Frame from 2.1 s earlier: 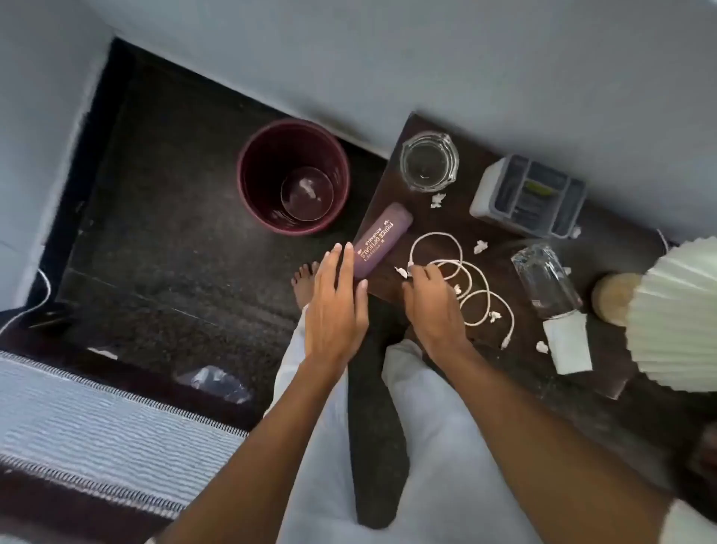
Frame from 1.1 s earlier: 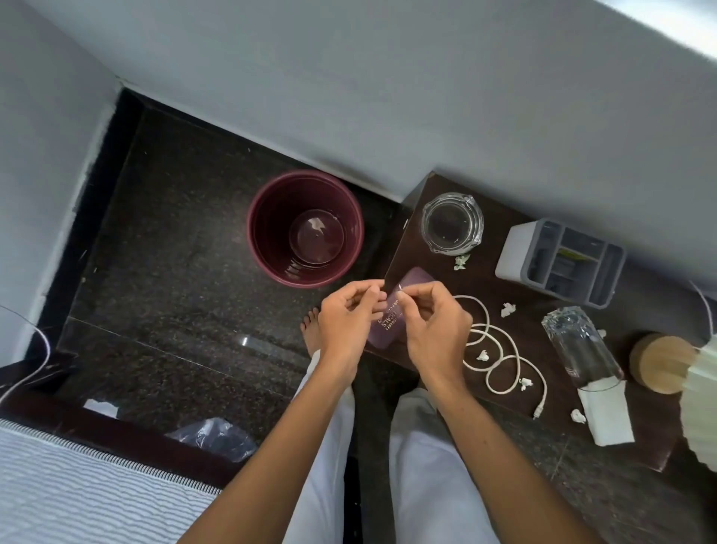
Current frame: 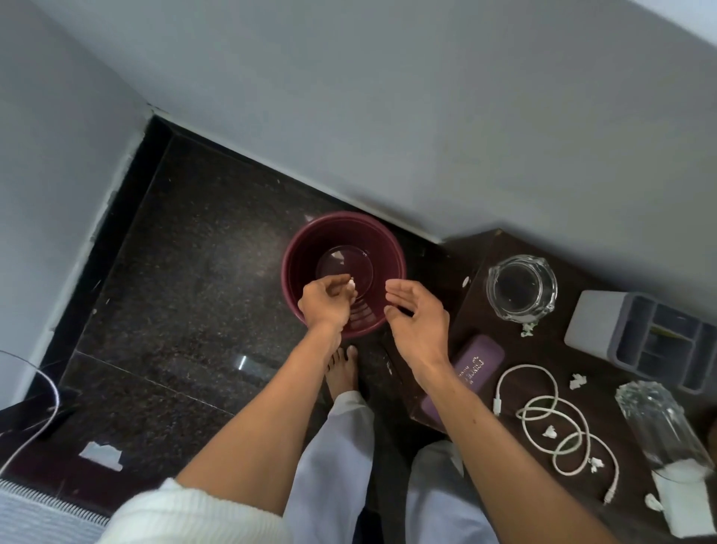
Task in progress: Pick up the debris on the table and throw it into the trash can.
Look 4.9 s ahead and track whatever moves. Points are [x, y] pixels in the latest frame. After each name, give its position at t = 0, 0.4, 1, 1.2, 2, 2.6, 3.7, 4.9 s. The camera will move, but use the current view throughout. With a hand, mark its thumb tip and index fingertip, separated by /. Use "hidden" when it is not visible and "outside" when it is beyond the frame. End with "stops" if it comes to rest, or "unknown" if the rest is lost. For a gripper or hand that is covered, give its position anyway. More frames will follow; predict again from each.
green and white crumpled scrap: [528, 329] [528, 329] [528, 329] [528, 329] [526, 343] [493, 335] [362, 277] hidden
left hand: [348, 289]/[350, 282] [361, 294]/[364, 287] [481, 332]/[496, 330] [482, 327]/[498, 327] [504, 329]/[512, 320] [508, 342]/[501, 327] [349, 284]/[352, 283] [534, 369]/[543, 363]
right hand: [389, 308]/[388, 282] [417, 325]/[422, 304] [532, 337]/[546, 331] [522, 330]/[540, 323] [522, 344]/[530, 343] [502, 352]/[516, 332] [399, 312]/[394, 299] [597, 396]/[596, 383]

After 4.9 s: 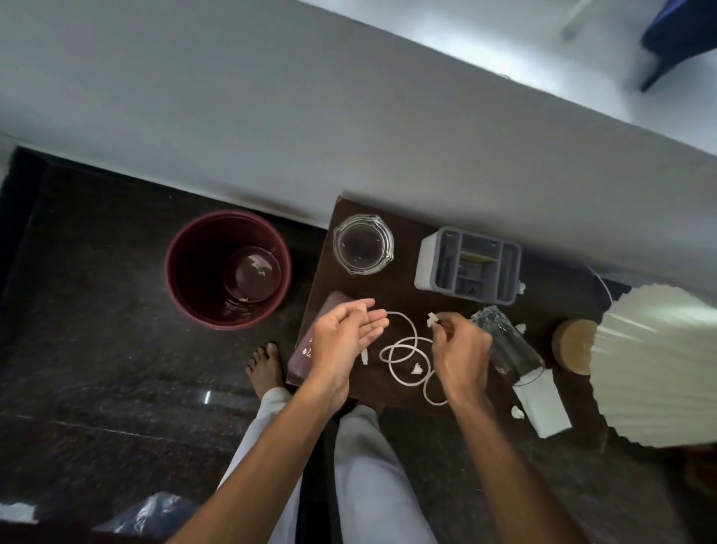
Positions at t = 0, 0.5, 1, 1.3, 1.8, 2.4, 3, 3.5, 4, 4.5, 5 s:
crumpled white paper scrap: [432, 320] [426, 319] [406, 314] [361, 302] [296, 284] [231, 266] hidden hidden hidden hidden hidden
crumpled white paper scrap: [417, 369] [417, 369] [417, 369] [417, 369] [417, 369] [417, 369] [417, 369] [417, 369] [417, 369] [417, 369] [446, 361]
left hand: [362, 306]/[373, 302] [380, 312]/[394, 308] [386, 307]/[395, 301] [374, 307]/[370, 301] [300, 289]/[294, 287] [229, 266]/[227, 263] [219, 271]/[234, 267] [334, 315]/[346, 310] [391, 348]/[400, 345] [390, 343]/[397, 341] [394, 348]/[402, 341]
right hand: [438, 325]/[438, 314] [427, 320]/[427, 313] [405, 322]/[404, 312] [372, 321]/[374, 306] [335, 296]/[324, 285] [281, 280]/[272, 271] [275, 279]/[266, 270] [385, 334]/[377, 322] [440, 381]/[439, 367] [418, 378]/[419, 365] [444, 362]/[448, 361]

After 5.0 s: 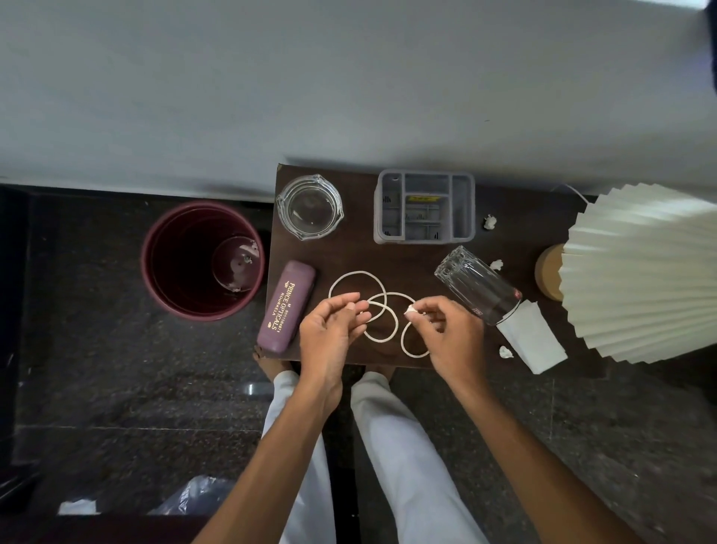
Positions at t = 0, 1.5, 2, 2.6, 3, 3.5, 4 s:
crumpled white paper scrap: [411, 311] [203, 255] [207, 248] hidden hidden hidden hidden
crumpled white paper scrap: [440, 337] [440, 337] [440, 337] [440, 337] [440, 337] [442, 337] [422, 317]
left hand: [351, 306]/[359, 298] [201, 255]/[200, 261] [178, 257]/[187, 258] [251, 251]/[263, 246] [362, 286]/[376, 282] [385, 301]/[398, 298] [397, 311]/[405, 301]
right hand: [410, 313]/[414, 311] [255, 279]/[248, 254] [248, 279]/[241, 255] [323, 282]/[317, 258] [445, 335]/[441, 316] [442, 344]/[442, 325] [421, 319]/[423, 309]

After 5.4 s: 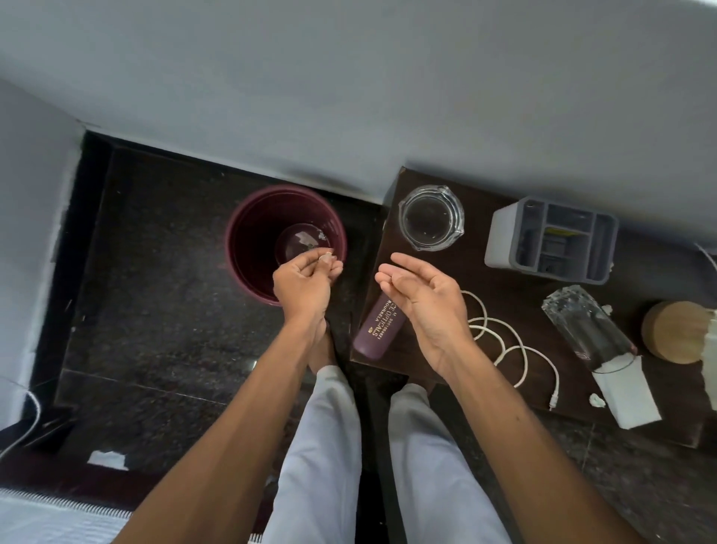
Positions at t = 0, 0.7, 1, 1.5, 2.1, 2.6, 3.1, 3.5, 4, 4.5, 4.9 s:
crumpled white paper wad: [597, 400] [597, 400] [597, 400] [597, 400] [597, 400] [585, 397] [511, 351] [445, 324] [379, 296] [312, 256] [294, 247]
left hand: [328, 260]/[330, 253] [288, 250]/[286, 244] [329, 248]/[337, 242] [463, 288]/[477, 283] [571, 363]/[583, 360] [541, 355]/[554, 353] [504, 349]/[511, 342] [452, 327]/[448, 316] [375, 289]/[376, 289] [282, 258]/[301, 258] [243, 245]/[261, 244]
right hand: [393, 278]/[391, 258] [349, 265]/[348, 247] [388, 272]/[390, 253] [543, 336]/[545, 323] [597, 404]/[608, 391] [582, 394]/[580, 388] [513, 355]/[525, 343] [457, 339]/[470, 306] [376, 308]/[383, 281] [315, 254]/[313, 252] [295, 247]/[299, 240]

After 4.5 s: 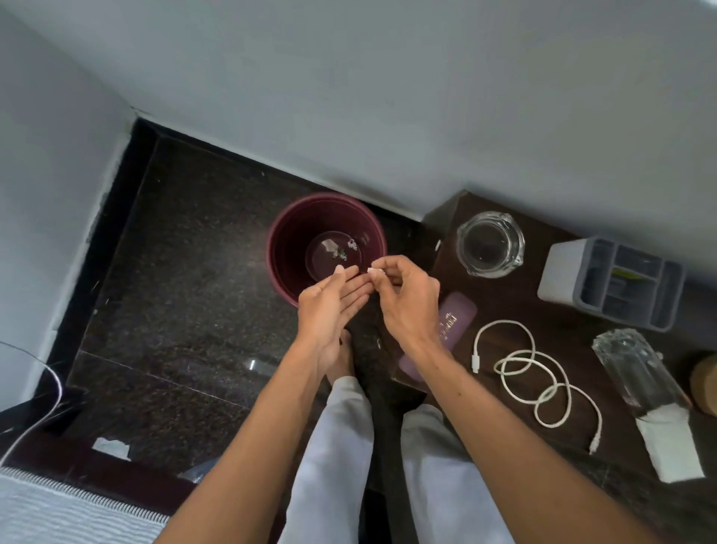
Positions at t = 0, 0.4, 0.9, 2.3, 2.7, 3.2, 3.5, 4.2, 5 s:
crumpled white paper wad: [371, 270] [346, 257] hidden hidden hidden hidden hidden hidden hidden
crumpled white paper wad: hidden hidden hidden [670, 307] [658, 311] outside [624, 318] [409, 259] [342, 256]
left hand: [342, 269]/[358, 270] [298, 250]/[313, 251] [320, 265]/[337, 262] [563, 341]/[573, 340] [560, 326]/[574, 325] [567, 342]/[577, 335] [562, 326]/[567, 312] [390, 269]/[400, 261] [306, 243]/[322, 248]
right hand: [376, 269]/[373, 266] [348, 258]/[351, 252] [371, 286]/[376, 263] [671, 315]/[670, 300] [665, 314]/[655, 306] outside [616, 321]/[617, 300] [413, 263]/[411, 255] [356, 264]/[357, 249]

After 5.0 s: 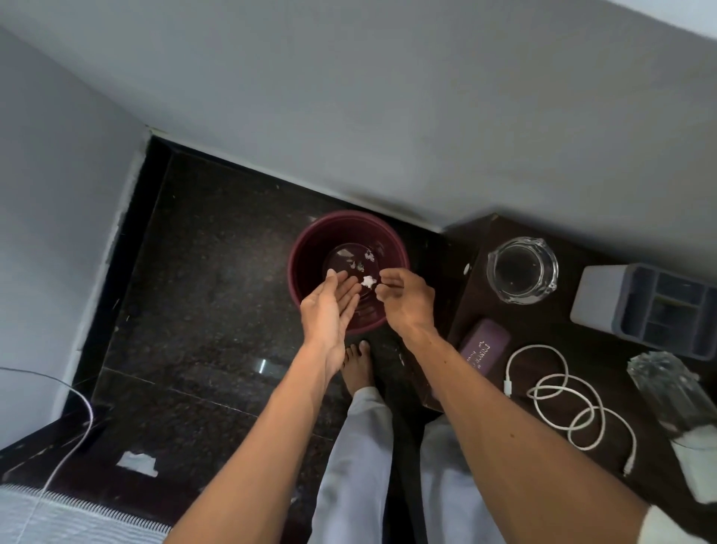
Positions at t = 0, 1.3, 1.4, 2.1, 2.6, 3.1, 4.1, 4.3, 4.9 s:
small white paper scrap: [698, 381] [698, 381] [698, 381] outside outside [621, 345] [387, 294] [371, 287] hidden
left hand: [335, 274]/[350, 276] [602, 362]/[617, 368] [608, 363]/[622, 368] [602, 357]/[614, 360] [602, 354]/[615, 355] [577, 350]/[587, 340] [356, 293]/[369, 287] [338, 288]/[348, 284] [330, 292]/[338, 286]
right hand: [384, 289]/[384, 273] outside outside [704, 362]/[700, 358] outside [634, 350]/[626, 341] [395, 286]/[385, 296] [373, 274]/[371, 291] [369, 296]/[373, 284]

